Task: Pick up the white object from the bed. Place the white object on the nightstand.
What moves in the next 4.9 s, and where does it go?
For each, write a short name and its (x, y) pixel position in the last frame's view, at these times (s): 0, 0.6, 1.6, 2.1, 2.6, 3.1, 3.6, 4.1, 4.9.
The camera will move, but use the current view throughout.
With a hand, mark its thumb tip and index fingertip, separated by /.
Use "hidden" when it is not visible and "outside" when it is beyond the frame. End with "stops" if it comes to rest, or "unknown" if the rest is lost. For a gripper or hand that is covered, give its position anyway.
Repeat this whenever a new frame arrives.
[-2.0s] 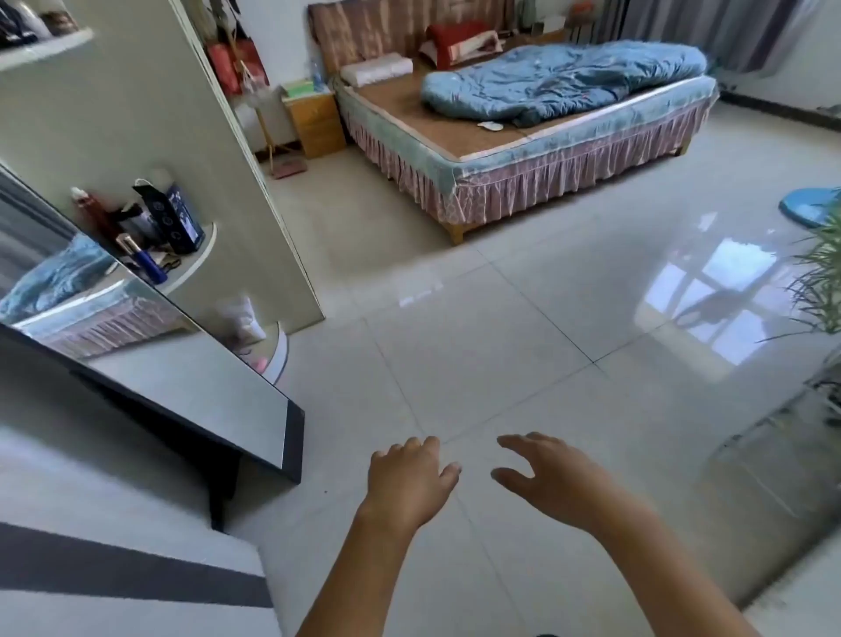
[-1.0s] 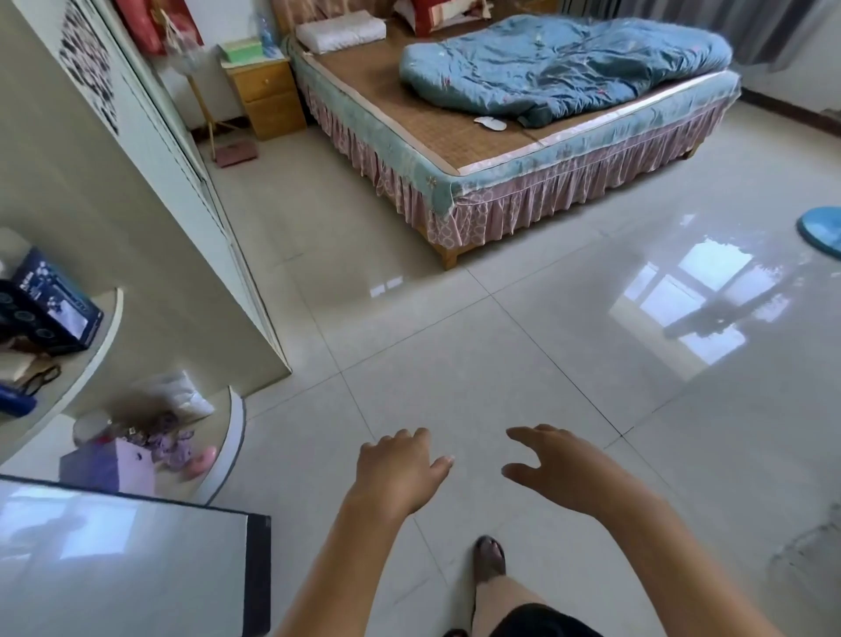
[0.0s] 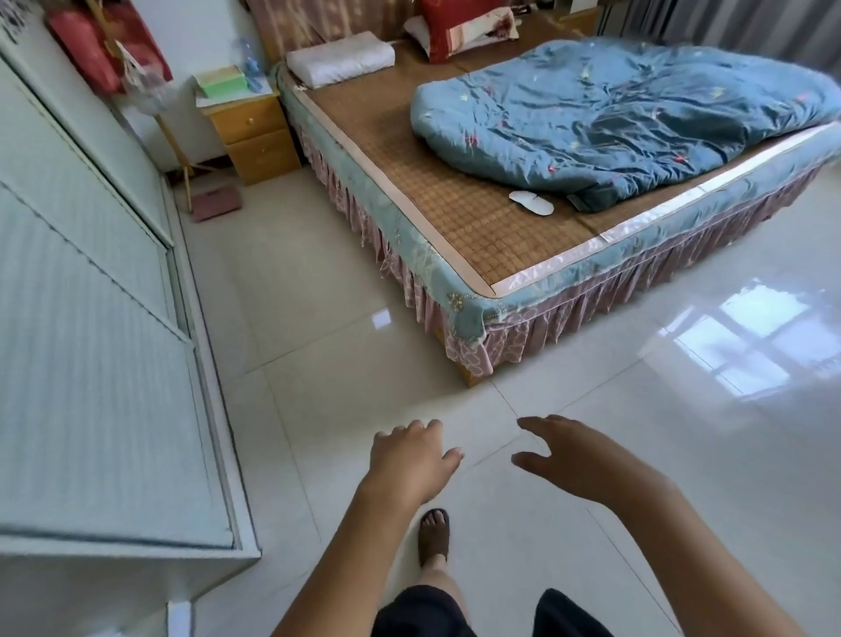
white eye mask with floral back: (531, 202) (531, 202) (527, 203) (512, 211) (481, 187) (412, 150) (315, 140) (269, 114) (204, 74)
left hand: (459, 443)/(433, 437) (484, 238)/(468, 243) (499, 203)/(491, 206) (491, 206)/(482, 210) (467, 181)/(459, 185) (389, 142)/(383, 151) (303, 127)/(306, 135) (259, 101)/(258, 104) (193, 64)/(194, 68)
right hand: (512, 450)/(516, 414) (517, 241)/(521, 238) (527, 201)/(536, 195) (511, 205)/(516, 205) (484, 173)/(487, 179) (410, 137)/(412, 138) (316, 127)/(319, 127) (281, 95)/(284, 99) (230, 61)/(235, 64)

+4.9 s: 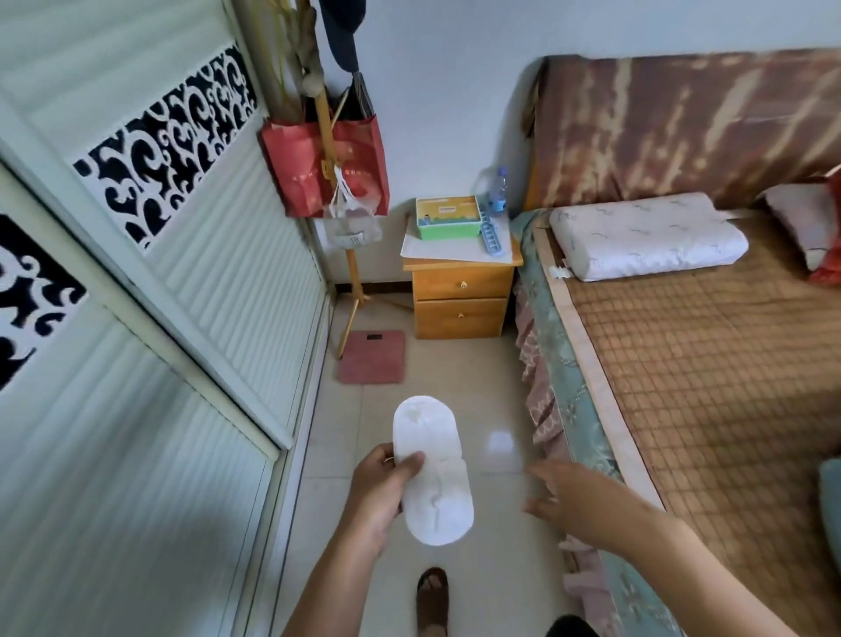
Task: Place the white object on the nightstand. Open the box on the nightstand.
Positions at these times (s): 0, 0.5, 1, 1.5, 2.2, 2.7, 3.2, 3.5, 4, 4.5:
white eye mask with floral back: (434, 469) (437, 301) (455, 203) (444, 155) (452, 148) (451, 153) (448, 195) (447, 236) stops
left hand: (419, 450)/(417, 445) (428, 296)/(426, 292) (446, 201)/(444, 198) (438, 163)/(436, 159) (443, 159)/(445, 158) (443, 164)/(444, 161) (437, 198)/(438, 201) (427, 225)/(429, 227) (426, 220)/(421, 226) (424, 213)/(419, 215)
right hand: (518, 488)/(520, 460) (483, 301)/(484, 291) (479, 198)/(480, 192) (453, 150)/(450, 153) (460, 145)/(454, 139) (462, 156)/(454, 152) (454, 201)/(456, 203) (452, 240)/(454, 243) (464, 234)/(464, 236) (483, 212)/(483, 215)

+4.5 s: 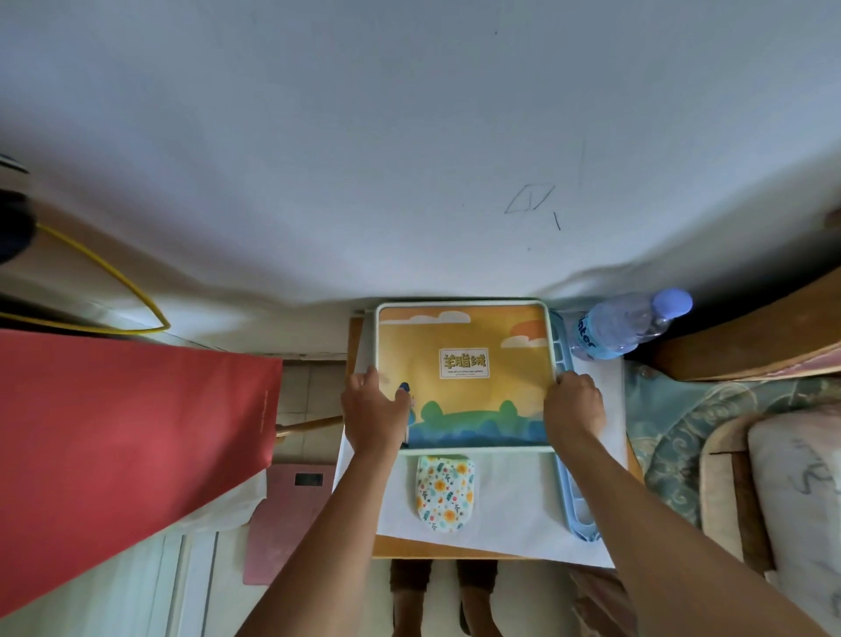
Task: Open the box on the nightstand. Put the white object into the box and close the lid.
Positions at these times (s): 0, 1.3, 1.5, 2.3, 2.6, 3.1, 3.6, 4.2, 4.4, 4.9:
white eye mask with floral back: (444, 491) (444, 491) (444, 491) (444, 491) (444, 491) (464, 506) (478, 381) (473, 375) stops
yellow illustrated box lid: (464, 376) (522, 446) (597, 491) (647, 498) stops
left hand: (397, 389)/(381, 380) (455, 472)/(416, 430) (534, 512)/(503, 460) (558, 509)/(551, 465) (469, 508)/(474, 461) (459, 504)/(467, 475) (471, 388)/(445, 367) (554, 482)/(538, 463) (556, 484)/(539, 463) (555, 490)/(567, 479)
right hand: (569, 391)/(564, 385) (620, 523)/(635, 440) (680, 566)/(703, 500) (681, 557)/(709, 517) (625, 545)/(625, 504) (583, 523)/(582, 480) (599, 527)/(596, 491) (617, 528)/(610, 491) (625, 536)/(621, 491) (652, 560)/(699, 493)

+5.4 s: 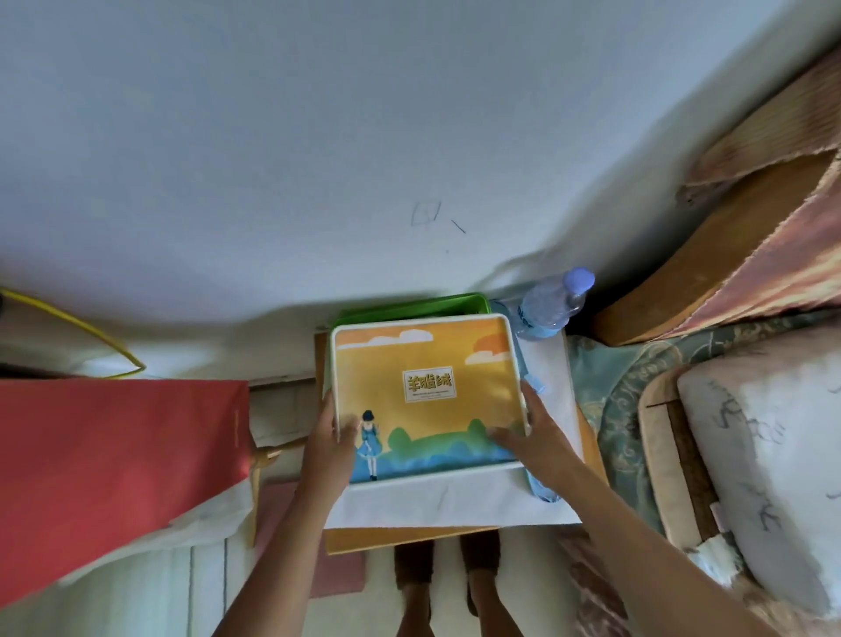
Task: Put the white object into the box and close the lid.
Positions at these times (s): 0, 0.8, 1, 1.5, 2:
yellow illustrated box lid: (428, 397) (424, 372) stops
left hand: (356, 419)/(354, 393) (345, 390)/(329, 365) (335, 389)/(322, 363) (352, 386)/(327, 367) (373, 374)/(346, 357)
right hand: (484, 426)/(519, 380) (473, 389)/(508, 348) (473, 390)/(500, 348) (491, 367)/(509, 340) (461, 365)/(489, 343)

